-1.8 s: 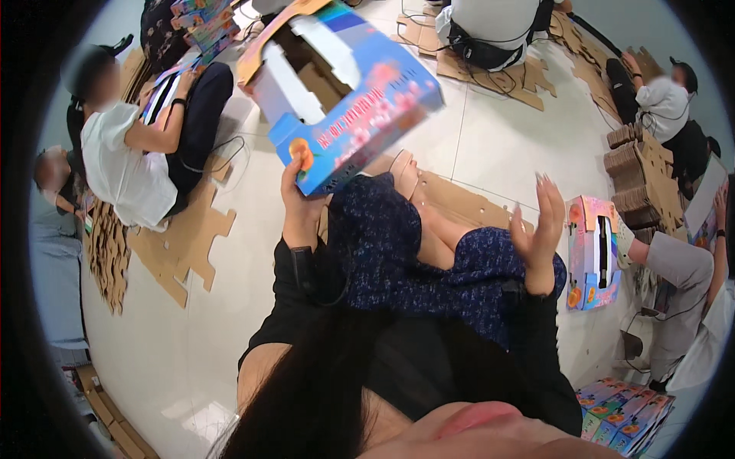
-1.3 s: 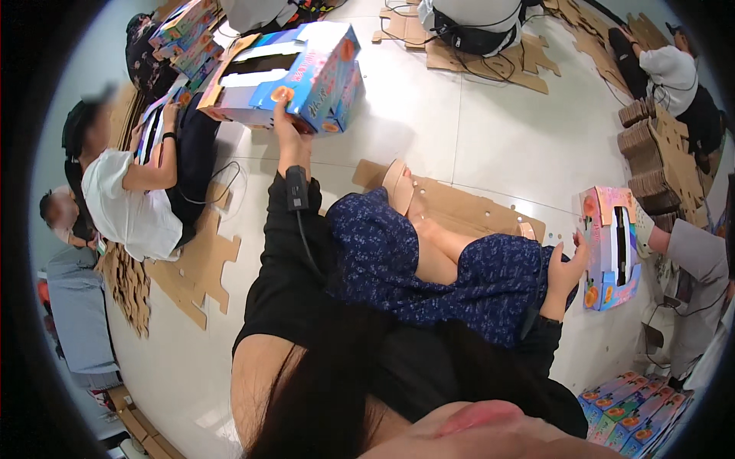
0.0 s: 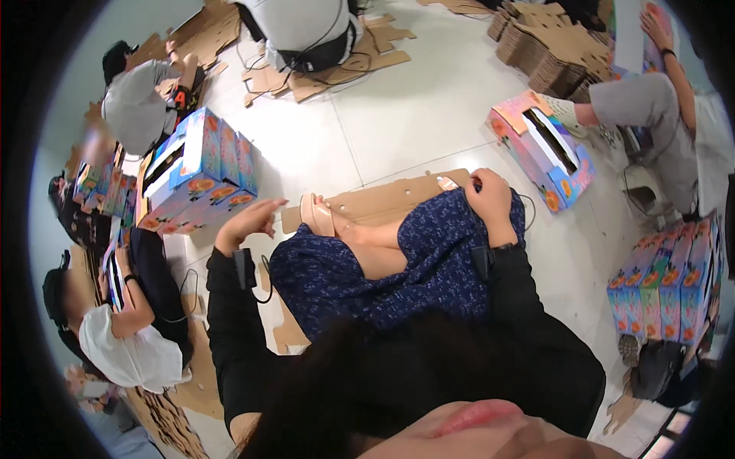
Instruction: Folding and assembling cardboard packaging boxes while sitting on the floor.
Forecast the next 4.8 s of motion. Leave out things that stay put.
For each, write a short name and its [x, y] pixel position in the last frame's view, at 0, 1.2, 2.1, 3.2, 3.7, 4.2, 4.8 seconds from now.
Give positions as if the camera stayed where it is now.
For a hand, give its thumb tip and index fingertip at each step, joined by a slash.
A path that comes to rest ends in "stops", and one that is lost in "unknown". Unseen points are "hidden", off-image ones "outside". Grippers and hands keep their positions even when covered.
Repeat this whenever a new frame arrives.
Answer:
colorful peach-print cardboard box: [541, 149] [541, 149] [539, 145] [539, 155] [535, 157] [534, 166] [534, 166]
left hand: [278, 202]/[287, 206] [357, 221]/[347, 221] [361, 233]/[352, 225] [368, 229]/[358, 231] [368, 213]/[351, 210] [364, 212]/[358, 212] [372, 211]/[367, 214]
right hand: [472, 182]/[475, 177] [468, 186]/[471, 187] [554, 166]/[563, 166] [530, 197]/[551, 171] [531, 164]/[534, 162] [408, 200]/[409, 191] [383, 214]/[389, 212]

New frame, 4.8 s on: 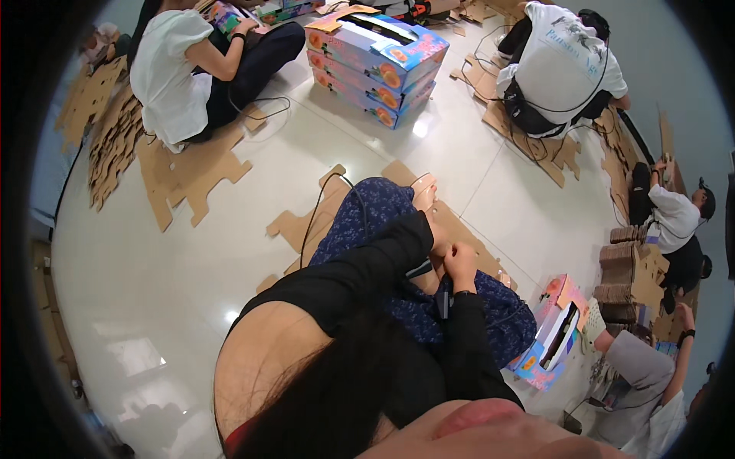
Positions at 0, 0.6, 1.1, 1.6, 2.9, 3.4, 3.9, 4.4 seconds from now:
left hand: [444, 238]/[438, 234] [453, 221]/[449, 227] [441, 247]/[432, 243] [440, 248]/[434, 244] [437, 246]/[430, 238] stops

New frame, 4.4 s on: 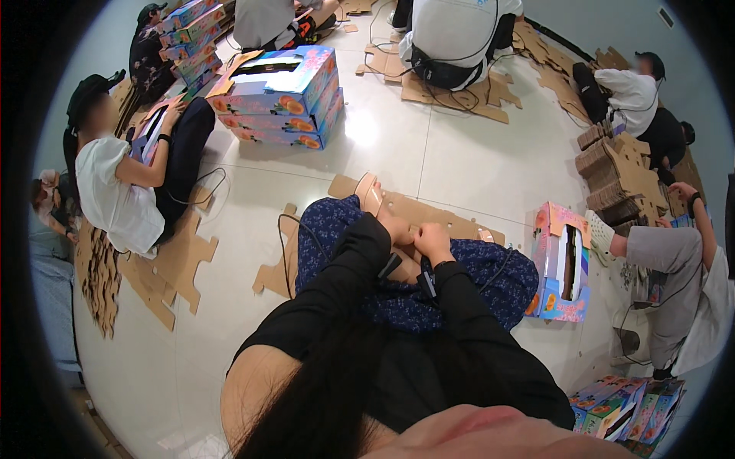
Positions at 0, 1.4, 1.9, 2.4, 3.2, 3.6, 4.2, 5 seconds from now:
colorful peach-print cardboard box: [273, 79] [273, 79] [273, 79] [273, 78] [284, 89] [312, 82] [410, 144] [436, 156]
left hand: [409, 234]/[401, 232] [410, 237]/[402, 235] [352, 172]/[355, 157] [314, 86]/[291, 68] [323, 125]/[313, 89] [371, 163]/[368, 127] [402, 192]/[405, 187] [396, 191]/[400, 173]
right hand: [417, 232]/[421, 233] [417, 234]/[421, 235] [404, 237]/[413, 240] [402, 238]/[412, 242] [399, 239]/[408, 242] stops

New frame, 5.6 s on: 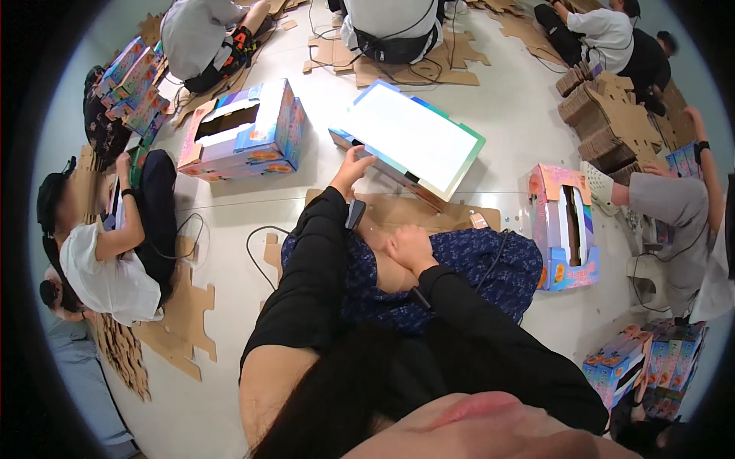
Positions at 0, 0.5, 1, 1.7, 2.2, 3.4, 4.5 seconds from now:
colorful peach-print cardboard box: [408, 140] [407, 143] [382, 114] [467, 196] [496, 189] [470, 172] [434, 198]
left hand: [375, 157]/[363, 146] [380, 154]/[374, 159] [382, 146]/[369, 143] [449, 241]/[472, 229] [385, 200]/[380, 183] [399, 213]/[399, 191] [396, 204]/[406, 152]
right hand: [389, 240]/[400, 240] [390, 242]/[401, 242] [390, 238]/[399, 237] [540, 242]/[523, 230] [568, 239]/[597, 243] [501, 207]/[515, 173] [477, 213]/[465, 172]

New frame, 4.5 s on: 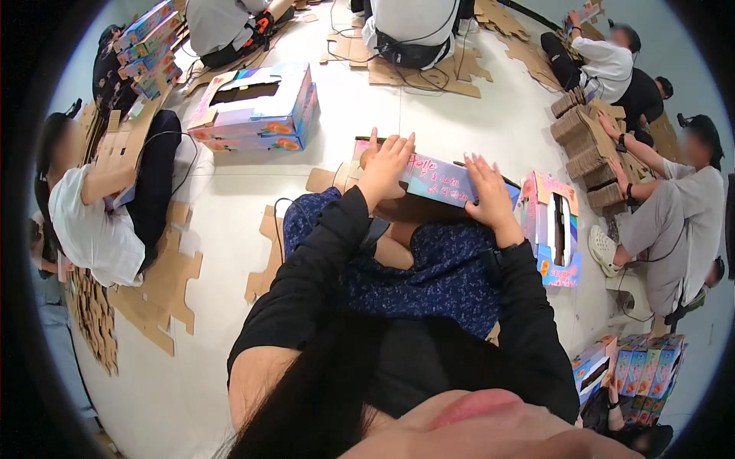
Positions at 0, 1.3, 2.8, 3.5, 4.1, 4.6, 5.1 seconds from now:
colorful peach-print cardboard box: [434, 184] [433, 184] [506, 160] [599, 220] [566, 228] stops
left hand: [397, 186]/[414, 138] [401, 195]/[411, 160] [417, 182]/[407, 145] [414, 185]/[406, 146] [419, 193]/[410, 151] [418, 194]/[410, 154] [418, 197]/[415, 158]
right hand: [472, 201]/[465, 161] [474, 207]/[500, 164] [561, 243]/[544, 225] [593, 290]/[583, 276] [575, 272]/[565, 265] stops

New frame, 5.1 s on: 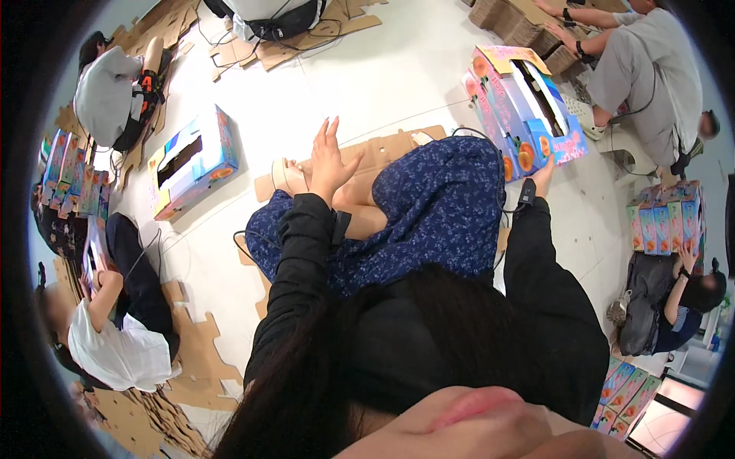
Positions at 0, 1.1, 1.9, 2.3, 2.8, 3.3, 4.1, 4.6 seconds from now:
colorful peach-print cardboard box: [528, 108] [528, 106] [530, 108] [528, 110] [516, 101] [490, 82] [355, 78] [350, 102]
left hand: [360, 153]/[335, 118] [356, 157]/[341, 128] [356, 161]/[350, 144] [355, 171]/[352, 164] [351, 176]/[348, 168] [346, 168]/[343, 160] [235, 162]/[264, 138] [249, 152]/[280, 140]
right hand: [555, 154]/[543, 146] [551, 154]/[539, 146] [550, 156]/[541, 151] [550, 154]/[540, 147] [549, 145]/[538, 140] [536, 123]/[523, 122] [477, 100]/[458, 97] [462, 102]/[448, 99]

